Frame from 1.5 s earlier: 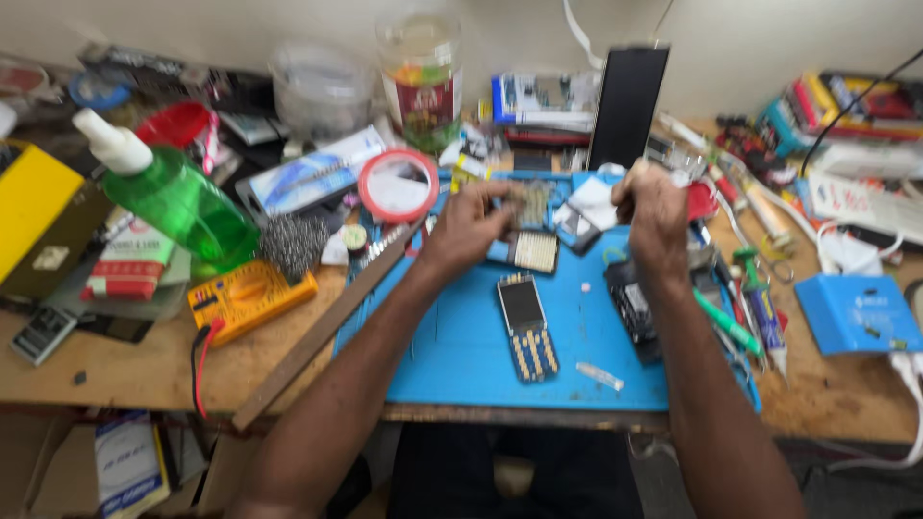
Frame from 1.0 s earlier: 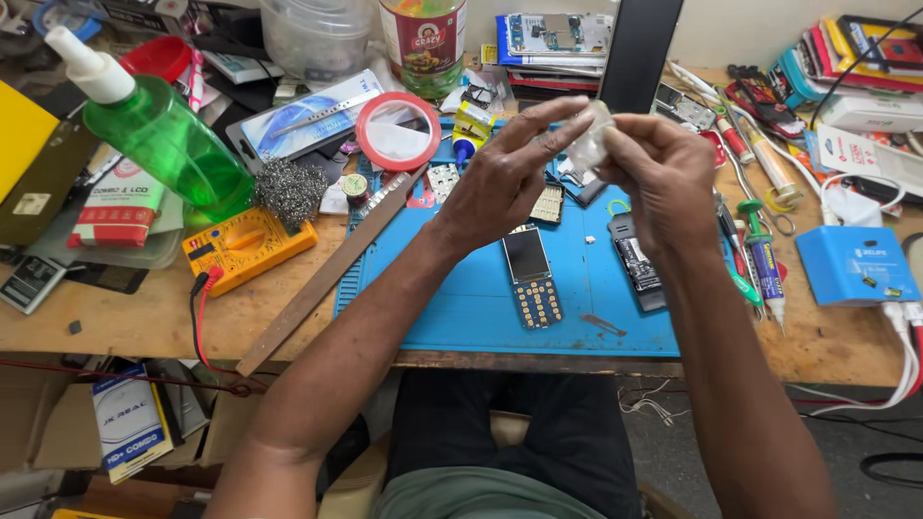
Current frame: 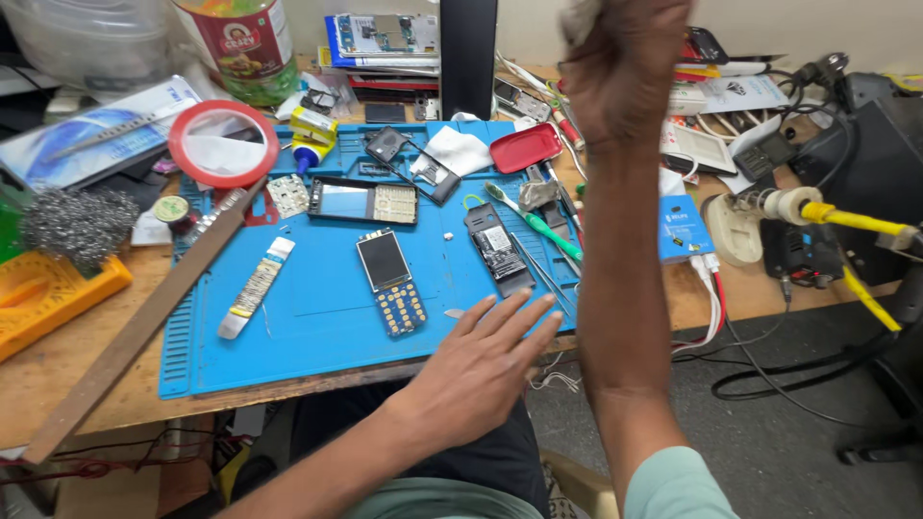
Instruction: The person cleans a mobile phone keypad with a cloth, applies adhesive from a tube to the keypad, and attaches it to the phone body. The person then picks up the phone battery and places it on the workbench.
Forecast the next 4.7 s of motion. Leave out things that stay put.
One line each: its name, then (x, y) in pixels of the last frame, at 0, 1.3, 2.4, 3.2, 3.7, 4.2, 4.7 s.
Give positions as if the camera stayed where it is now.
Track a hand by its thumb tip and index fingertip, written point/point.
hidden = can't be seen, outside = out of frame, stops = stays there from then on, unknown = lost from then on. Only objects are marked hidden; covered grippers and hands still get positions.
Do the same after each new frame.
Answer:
pale keypad membrane sheet: (580, 20) (496, 214) (522, 187) (413, 178) (413, 178) (413, 178) hidden
phone circuit board with screen: (391, 283) (410, 235) (327, 175) stops
green and white toothbrush: (535, 222) (535, 222) (535, 222) (535, 222) (535, 222) (545, 95) (328, 94)
left hand: (529, 372)/(550, 312) (401, 210)/(396, 195) (480, 274)/(465, 215) (257, 253)/(255, 229) (240, 218)/(213, 180) (120, 205)/(72, 164) outside
right hand: outside (512, 222)/(514, 205) (534, 215)/(542, 202) (514, 224)/(505, 217) (592, 167)/(595, 158) (571, 148)/(562, 119) (351, 122)/(334, 94)

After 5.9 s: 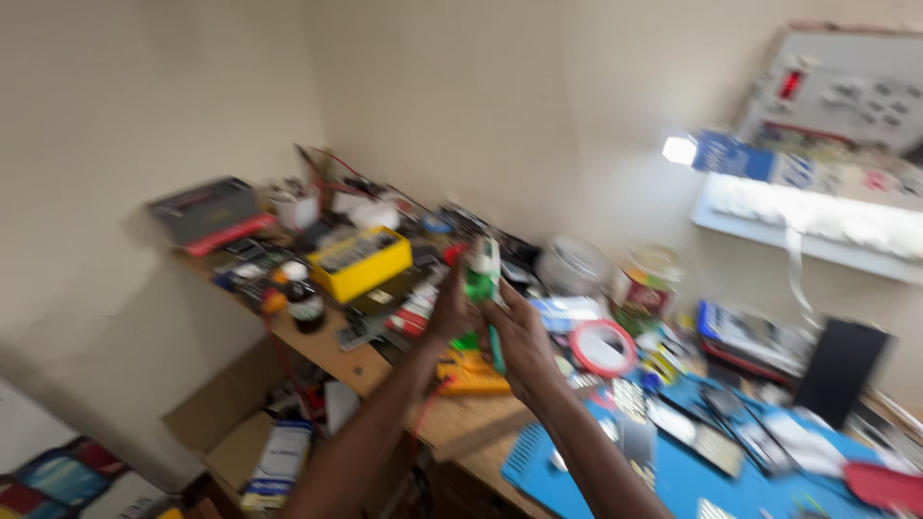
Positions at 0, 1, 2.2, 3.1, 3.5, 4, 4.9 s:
green and white toothbrush: (493, 332) outside outside outside outside outside outside
left hand: (505, 295)/(477, 235) outside (737, 498)/(776, 466) (747, 476)/(776, 471) (741, 471)/(771, 468) (709, 506)/(727, 504) outside/(720, 511)
right hand: (480, 298)/(478, 271) outside outside outside outside outside outside

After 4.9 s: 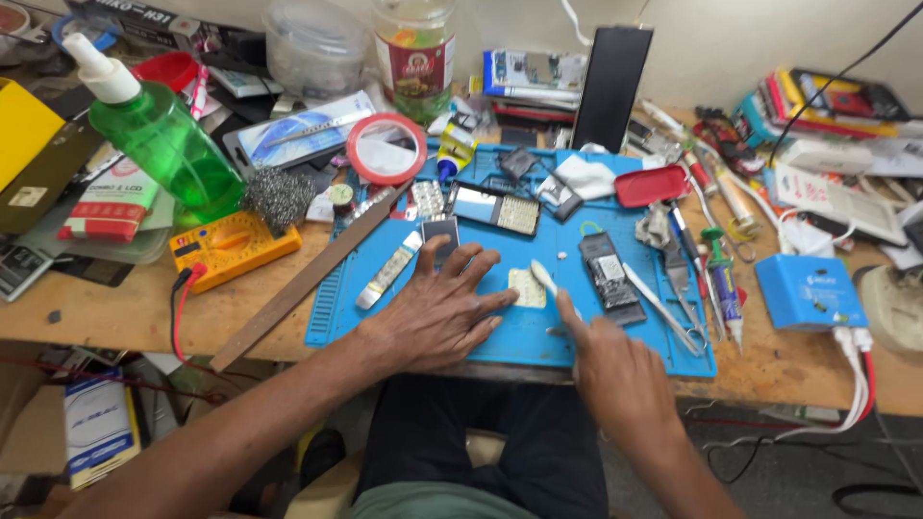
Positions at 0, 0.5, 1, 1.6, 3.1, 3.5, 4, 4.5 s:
green and white toothbrush: (557, 293) (538, 292) (535, 287) (567, 303) (674, 232) stops
white cleaning cloth: (587, 176) (587, 176) (587, 176) (587, 176) (528, 251) (511, 263) (514, 272) (545, 245)
left hand: (494, 324)/(510, 294) (495, 319)/(510, 289) (493, 319)/(511, 288) (488, 317)/(511, 287) (508, 342)/(510, 299) (462, 308)/(476, 269) (439, 319)/(455, 262) (512, 339)/(524, 298)
right hand: (593, 357)/(566, 303) (569, 351)/(540, 301) (565, 345)/(540, 295) (592, 351)/(570, 294) (562, 278)/(543, 258) (513, 355)/(523, 291) (484, 362)/(521, 283) (575, 250)/(563, 229)

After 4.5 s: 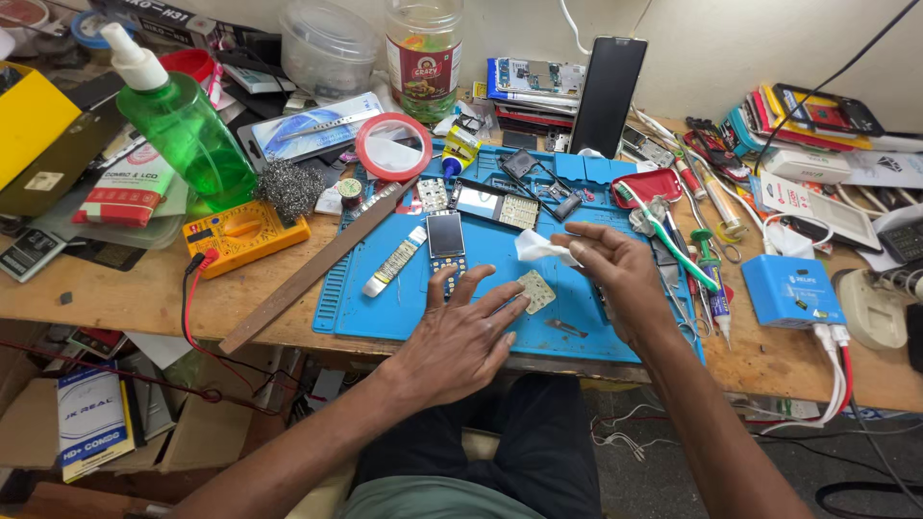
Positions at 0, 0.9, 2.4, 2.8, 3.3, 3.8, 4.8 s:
white cleaning cloth: (542, 248) (535, 281) (527, 256) (571, 251) (530, 283) (533, 258) (576, 259)
left hand: (510, 337)/(522, 298) (497, 330)/(513, 297) (482, 326)/(508, 285) (481, 325)/(506, 285) (478, 324)/(507, 282) (478, 324)/(505, 289) (502, 289)/(517, 254)
right hand: (571, 253)/(560, 234) (538, 349)/(545, 290) (526, 325)/(535, 268) (585, 259)/(586, 230) (532, 268)/(531, 261) (534, 238)/(533, 232) (601, 264)/(584, 234)

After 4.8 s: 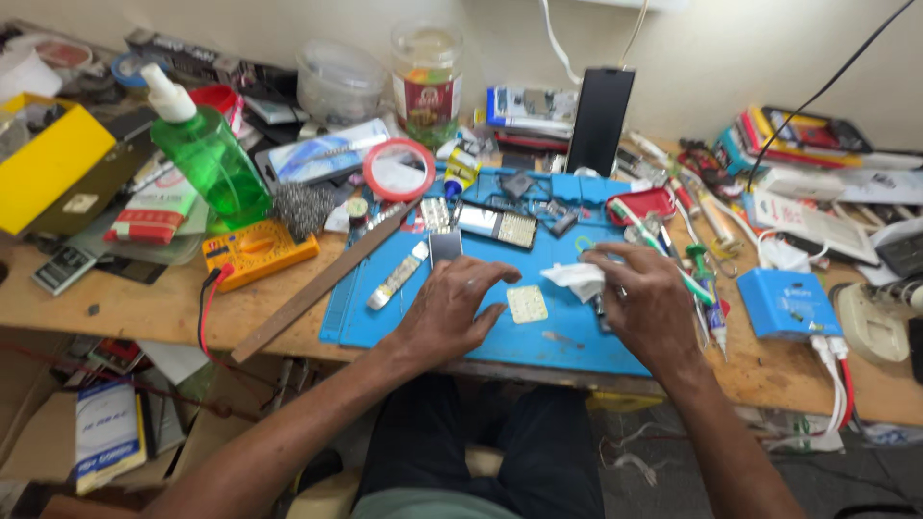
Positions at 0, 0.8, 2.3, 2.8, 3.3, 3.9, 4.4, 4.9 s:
pale keypad membrane sheet: (526, 304) (531, 288) hidden (531, 302) (581, 302) (568, 290) (601, 288) (533, 363)
phone circuit board with screen: (446, 251) (446, 251) (446, 251) (446, 251) (444, 266) (486, 279) (500, 304) (491, 297)
white cleaning cloth: (575, 278) (588, 267) (515, 266) (575, 263) (586, 262) stops
left hand: (503, 307)/(517, 274) (506, 307)/(516, 265) (518, 274)/(554, 279) (525, 297)/(533, 292) (421, 263)/(472, 239) (457, 277)/(498, 268) (484, 319)/(525, 279) (513, 366)/(517, 339)
right hand: (601, 283)/(582, 254) (548, 301)/(534, 273) (523, 313)/(535, 244) (582, 249)/(587, 222) (595, 299)/(602, 275) (581, 323)/(568, 283) (609, 312)/(618, 289) (551, 390)/(553, 385)

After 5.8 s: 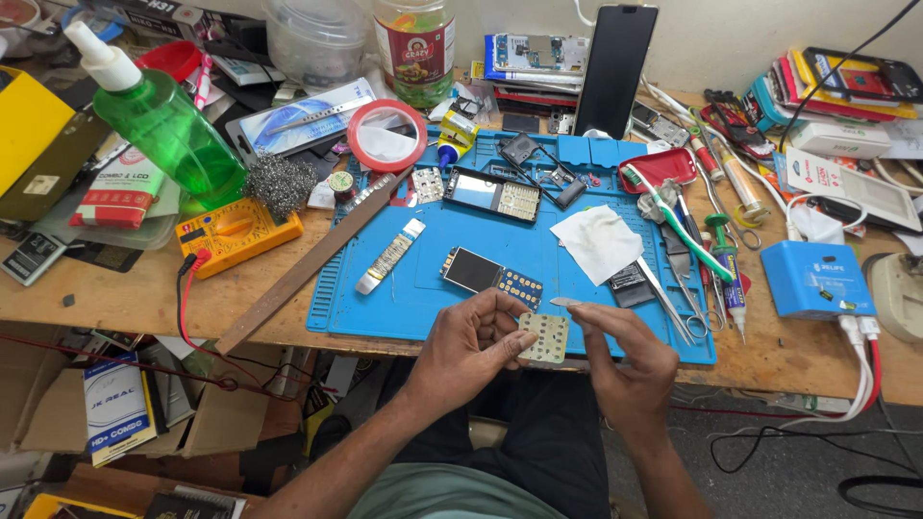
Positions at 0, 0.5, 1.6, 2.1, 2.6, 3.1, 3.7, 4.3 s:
left hand: (532, 335)/(528, 319) (527, 338)/(526, 318) (523, 347)/(522, 329) (521, 345)/(520, 325) (518, 346)/(517, 327) (509, 327)/(509, 332) (511, 347)/(512, 351) (507, 338)/(503, 341)
right hand: (585, 324)/(582, 306) (577, 329)/(560, 333) (564, 340)/(560, 337) (554, 353)/(549, 350) (547, 352)/(539, 351) (548, 353)/(544, 358) (555, 345)/(549, 347) (555, 340)/(550, 342)

